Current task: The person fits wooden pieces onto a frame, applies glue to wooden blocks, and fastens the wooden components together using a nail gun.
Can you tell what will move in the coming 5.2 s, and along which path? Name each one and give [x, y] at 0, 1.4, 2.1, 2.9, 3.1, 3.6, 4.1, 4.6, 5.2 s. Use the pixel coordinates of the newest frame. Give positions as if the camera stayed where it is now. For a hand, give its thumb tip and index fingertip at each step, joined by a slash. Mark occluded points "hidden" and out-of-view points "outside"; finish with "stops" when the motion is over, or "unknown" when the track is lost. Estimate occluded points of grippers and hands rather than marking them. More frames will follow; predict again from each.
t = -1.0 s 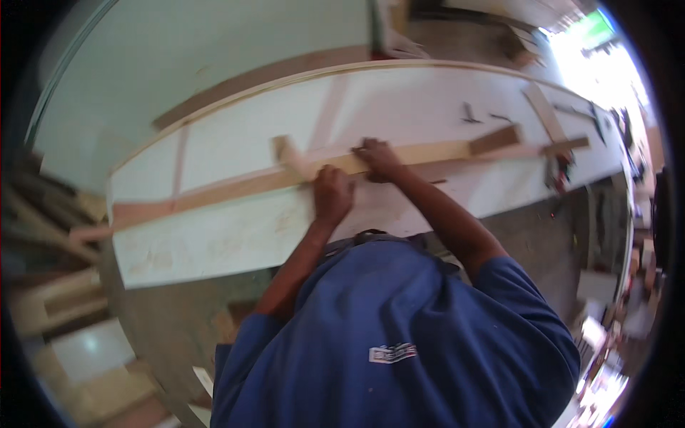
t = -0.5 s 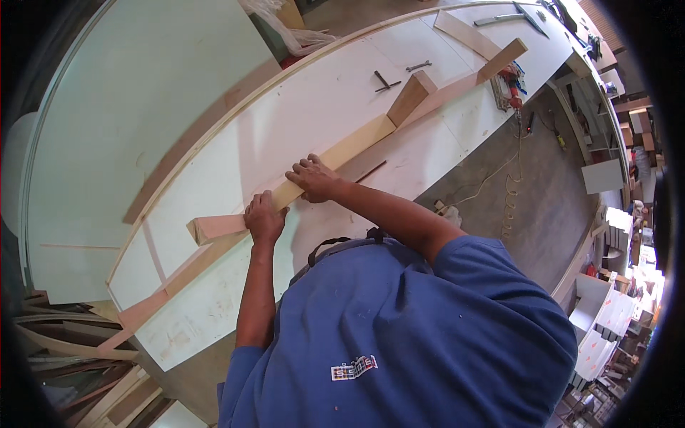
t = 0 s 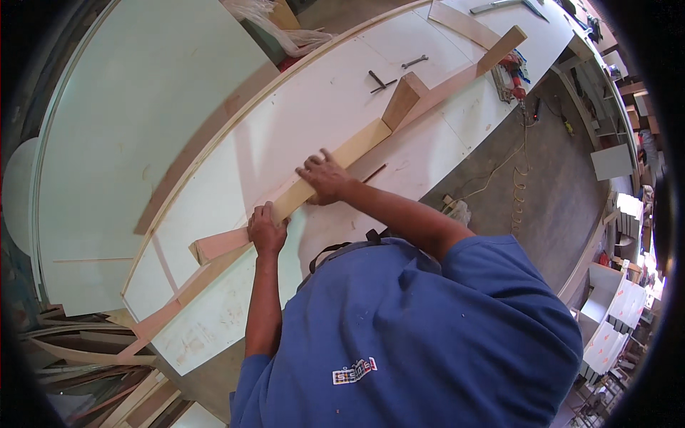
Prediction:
pale yellow wooden strip: [330, 169] [320, 182] [330, 172] [325, 174] [324, 175] [322, 180] [320, 177] stops
left hand: [286, 220]/[270, 203] [302, 209]/[291, 195] [301, 210]/[286, 196] [381, 149]/[366, 135] [381, 147]/[366, 135] [382, 149]/[364, 128] [195, 271]/[199, 254] [188, 216]/[218, 231] [197, 214]/[219, 230]
right hand: [313, 198]/[303, 171] [334, 183]/[319, 170] [329, 192]/[312, 171] [407, 173]/[410, 165] [407, 165]/[411, 157] [407, 167]/[407, 152] [308, 197]/[288, 177] [303, 203]/[286, 187] [304, 202]/[287, 187]

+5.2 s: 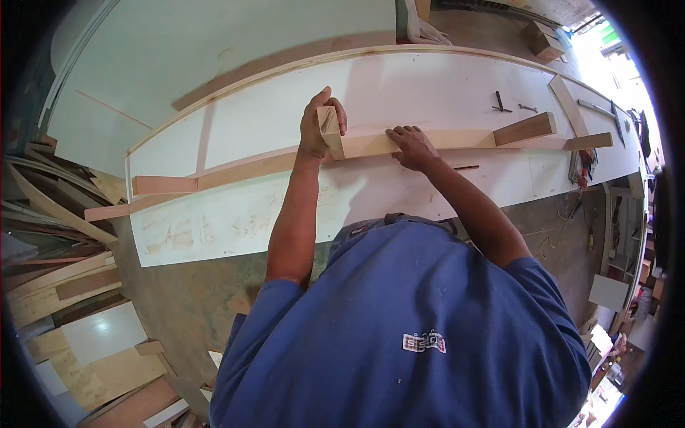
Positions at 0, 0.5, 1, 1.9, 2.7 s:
red pneumatic nail gun: [582, 166] [582, 166] [582, 166] [573, 173] [481, 289]
left hand: [325, 90]/[336, 119] [316, 95]/[333, 114] [274, 175]/[284, 179] [321, 243]/[327, 252] [266, 110]/[278, 124]
right hand: [396, 154]/[389, 133] [404, 157]/[403, 128] [542, 211]/[549, 209] [574, 179]/[575, 178] [494, 288]/[486, 289]

